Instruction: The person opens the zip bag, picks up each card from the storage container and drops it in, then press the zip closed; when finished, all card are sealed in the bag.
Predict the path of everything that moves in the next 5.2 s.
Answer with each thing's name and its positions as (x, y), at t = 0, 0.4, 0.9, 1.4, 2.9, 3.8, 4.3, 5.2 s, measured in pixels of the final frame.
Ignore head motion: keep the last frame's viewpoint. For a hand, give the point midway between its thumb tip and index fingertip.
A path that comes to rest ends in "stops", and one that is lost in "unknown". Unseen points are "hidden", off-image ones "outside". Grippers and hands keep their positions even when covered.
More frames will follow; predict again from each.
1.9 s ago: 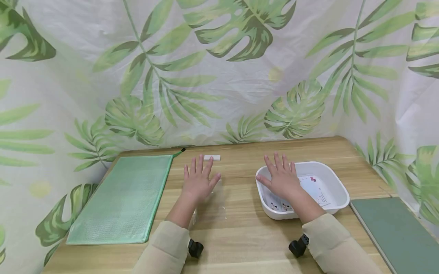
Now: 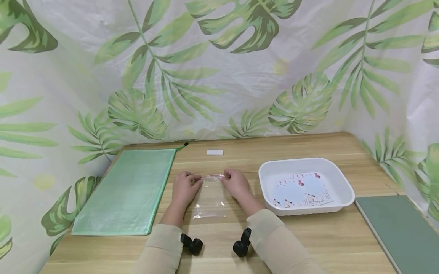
clear plastic zip bag: (210, 196) (207, 199) (209, 196) (217, 195) (226, 185) stops
left hand: (194, 179) (194, 177) (197, 170) (211, 171) (217, 174) (216, 172) (214, 172) (224, 172)
right hand: (215, 174) (213, 179) (215, 179) (222, 190) (223, 191) (224, 189) (228, 187) (230, 186)

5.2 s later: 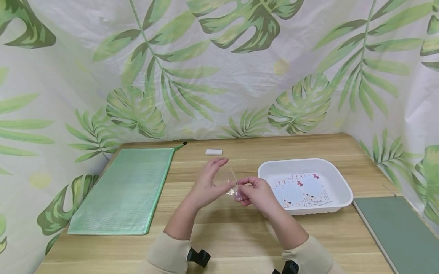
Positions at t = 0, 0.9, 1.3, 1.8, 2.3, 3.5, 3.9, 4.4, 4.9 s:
white floral card: (300, 192) (300, 192) (300, 192) (300, 192) (300, 192) (294, 192) (286, 186) (280, 165) (256, 169)
left hand: (223, 172) (226, 183) (229, 187) (226, 186) (222, 185) stops
right hand: (229, 186) (229, 182) (224, 189) (225, 186) (257, 168) (288, 185) (293, 174) (289, 162) (266, 168)

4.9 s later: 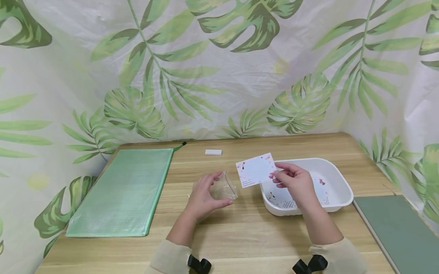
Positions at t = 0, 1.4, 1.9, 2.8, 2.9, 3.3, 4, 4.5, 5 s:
white floral card: (257, 170) (231, 186) (225, 189) stops
white floral card: hidden (310, 193) (310, 193) (310, 193) (310, 193) (311, 192) (313, 192) (309, 188) (282, 165)
right hand: (266, 168) (237, 185) (229, 188) (279, 171) (281, 172) (294, 175) (296, 181) (299, 171) (290, 157)

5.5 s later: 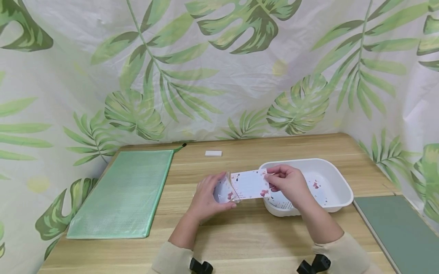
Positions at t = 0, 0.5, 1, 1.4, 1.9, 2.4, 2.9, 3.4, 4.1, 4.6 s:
white floral card: (248, 185) (242, 188) (232, 190) (227, 191) (224, 193) stops
white floral card: hidden hidden (309, 193) (309, 193) (309, 193) (309, 193) (308, 193) (308, 193) (307, 184) (277, 170)
right hand: (257, 174) (246, 175) (233, 180) (228, 185) (248, 173) (288, 169) (290, 180) (290, 181) (299, 166) (284, 157)

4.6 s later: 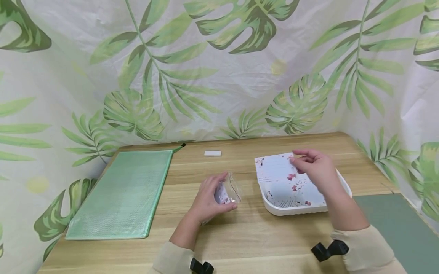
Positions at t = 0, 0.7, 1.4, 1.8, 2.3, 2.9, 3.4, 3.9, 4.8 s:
white floral card: (276, 168) (248, 186) (236, 190) (229, 192) (226, 194) (222, 197) stops
white floral card: hidden hidden hidden hidden (288, 193) (288, 193) (287, 193) (288, 191) (282, 174)
right hand: (282, 156) (253, 171) (237, 175) (229, 182) (227, 183) (267, 169) (273, 180) (274, 181) (284, 159)

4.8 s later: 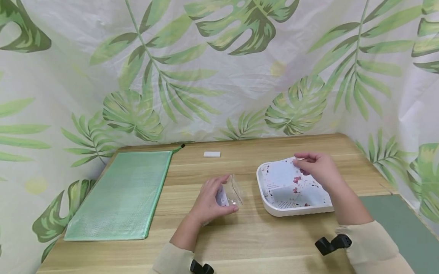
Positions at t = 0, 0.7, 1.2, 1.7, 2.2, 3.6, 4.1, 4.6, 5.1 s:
white floral card: (281, 174) (251, 185) (248, 187) (242, 190) (232, 193) (222, 196) stops
right hand: (284, 160) (258, 171) (254, 173) (245, 174) (233, 180) (263, 168) (278, 182) (279, 185) (283, 179)

